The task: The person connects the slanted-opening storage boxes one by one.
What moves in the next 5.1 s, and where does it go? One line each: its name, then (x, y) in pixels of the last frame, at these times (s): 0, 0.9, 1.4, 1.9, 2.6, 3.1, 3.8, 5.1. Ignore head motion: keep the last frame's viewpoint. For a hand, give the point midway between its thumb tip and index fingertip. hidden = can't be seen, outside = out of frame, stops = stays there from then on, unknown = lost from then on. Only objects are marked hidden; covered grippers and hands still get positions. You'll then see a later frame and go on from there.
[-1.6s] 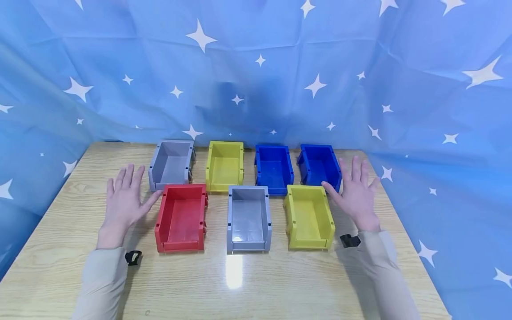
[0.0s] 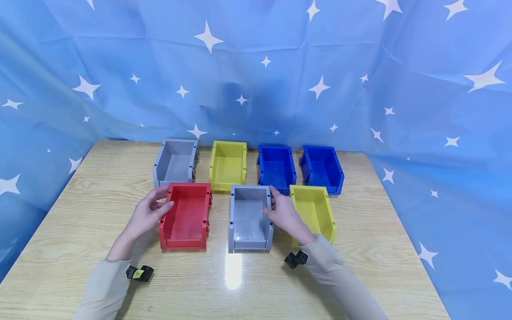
gray storage box: (250, 218) (239, 212) (233, 208) (230, 208) (230, 208) (232, 207) (230, 207) (227, 207)
right hand: (273, 196) (262, 190) (258, 188) (256, 187) (256, 185) (256, 184) (255, 185) (253, 174)

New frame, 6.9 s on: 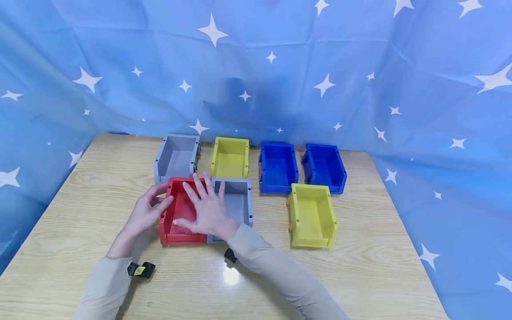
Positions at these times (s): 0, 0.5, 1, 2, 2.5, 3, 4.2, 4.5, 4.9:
yellow storage box: (313, 215) (313, 215) (313, 215) (313, 215) (313, 216) (313, 216) (294, 207) (285, 204) (279, 204)
right hand: (185, 201) (185, 201) (213, 185) (326, 181) (337, 192) (336, 197) (317, 187) (308, 183) (302, 184)

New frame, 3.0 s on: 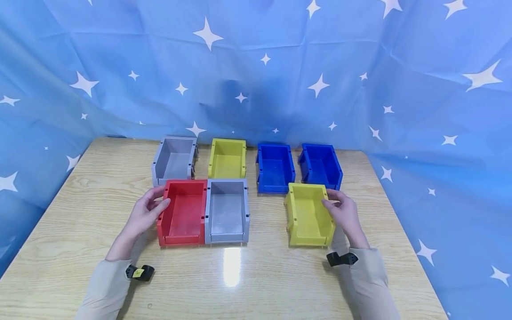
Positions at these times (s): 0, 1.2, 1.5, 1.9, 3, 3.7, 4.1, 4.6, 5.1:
yellow storage box: (310, 215) (290, 207) (282, 204) (276, 204) (273, 205) (272, 207) (270, 212) stops
right hand: (332, 195) (313, 186) (304, 183) (298, 183) (296, 182) (232, 184) (228, 193) (236, 187) (286, 162)

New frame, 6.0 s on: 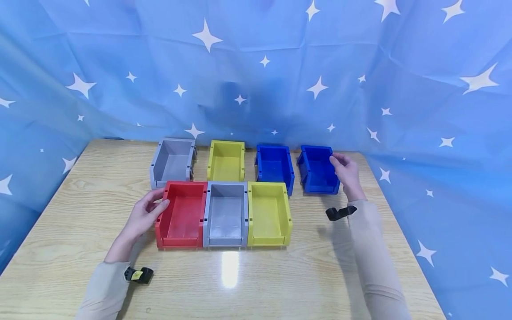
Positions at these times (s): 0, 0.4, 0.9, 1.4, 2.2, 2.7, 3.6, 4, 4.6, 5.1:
blue storage box: (319, 170) (320, 170) (319, 170) (320, 170) (329, 178) (328, 194) (316, 206) stops
right hand: (339, 155) (344, 157) (340, 162) (341, 164) (354, 172) (353, 186) (341, 198) (341, 198) (339, 197) (303, 186)

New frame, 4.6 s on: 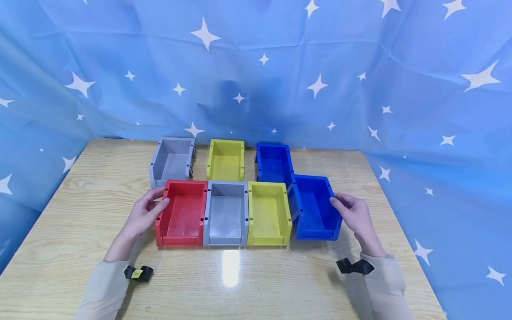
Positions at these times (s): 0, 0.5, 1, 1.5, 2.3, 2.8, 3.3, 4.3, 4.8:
red storage box: (182, 213) (182, 213) (182, 213) (182, 213) (182, 214) (182, 214) (181, 214) (180, 214) (169, 215)
gray storage box: (226, 213) (226, 213) (226, 213) (226, 213) (226, 213) (226, 213) (226, 213) (226, 213) (215, 216)
yellow storage box: (269, 213) (269, 213) (269, 213) (269, 213) (269, 213) (269, 213) (269, 213) (269, 213) (258, 215)
blue storage box: (314, 207) (315, 208) (314, 209) (310, 214) (309, 215) (309, 215) (309, 215) (309, 215) (299, 215)
blue storage box: (274, 165) (274, 165) (274, 165) (274, 165) (274, 165) (274, 165) (274, 165) (279, 161) (289, 157)
left hand: (173, 194) (174, 194) (173, 194) (173, 193) (174, 195) (174, 195) (173, 194) (172, 194) (161, 196)
right hand: (339, 196) (303, 185) (279, 195) (274, 202) (300, 167) (302, 146) (295, 148) (301, 147) (311, 139)

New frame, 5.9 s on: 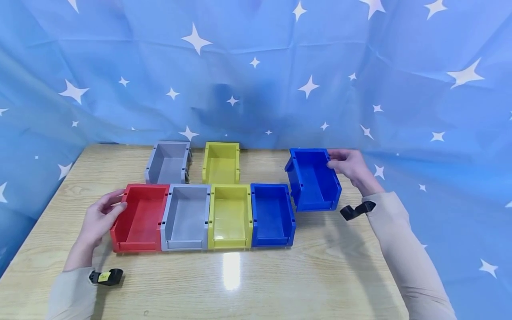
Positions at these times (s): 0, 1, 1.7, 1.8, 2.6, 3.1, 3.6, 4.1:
blue storage box: (314, 180) (314, 205) (312, 206) (312, 206) (313, 206) (310, 208) (308, 210) (306, 212)
right hand: (334, 158) (335, 182) (331, 184) (332, 183) (279, 184) (274, 191) unknown

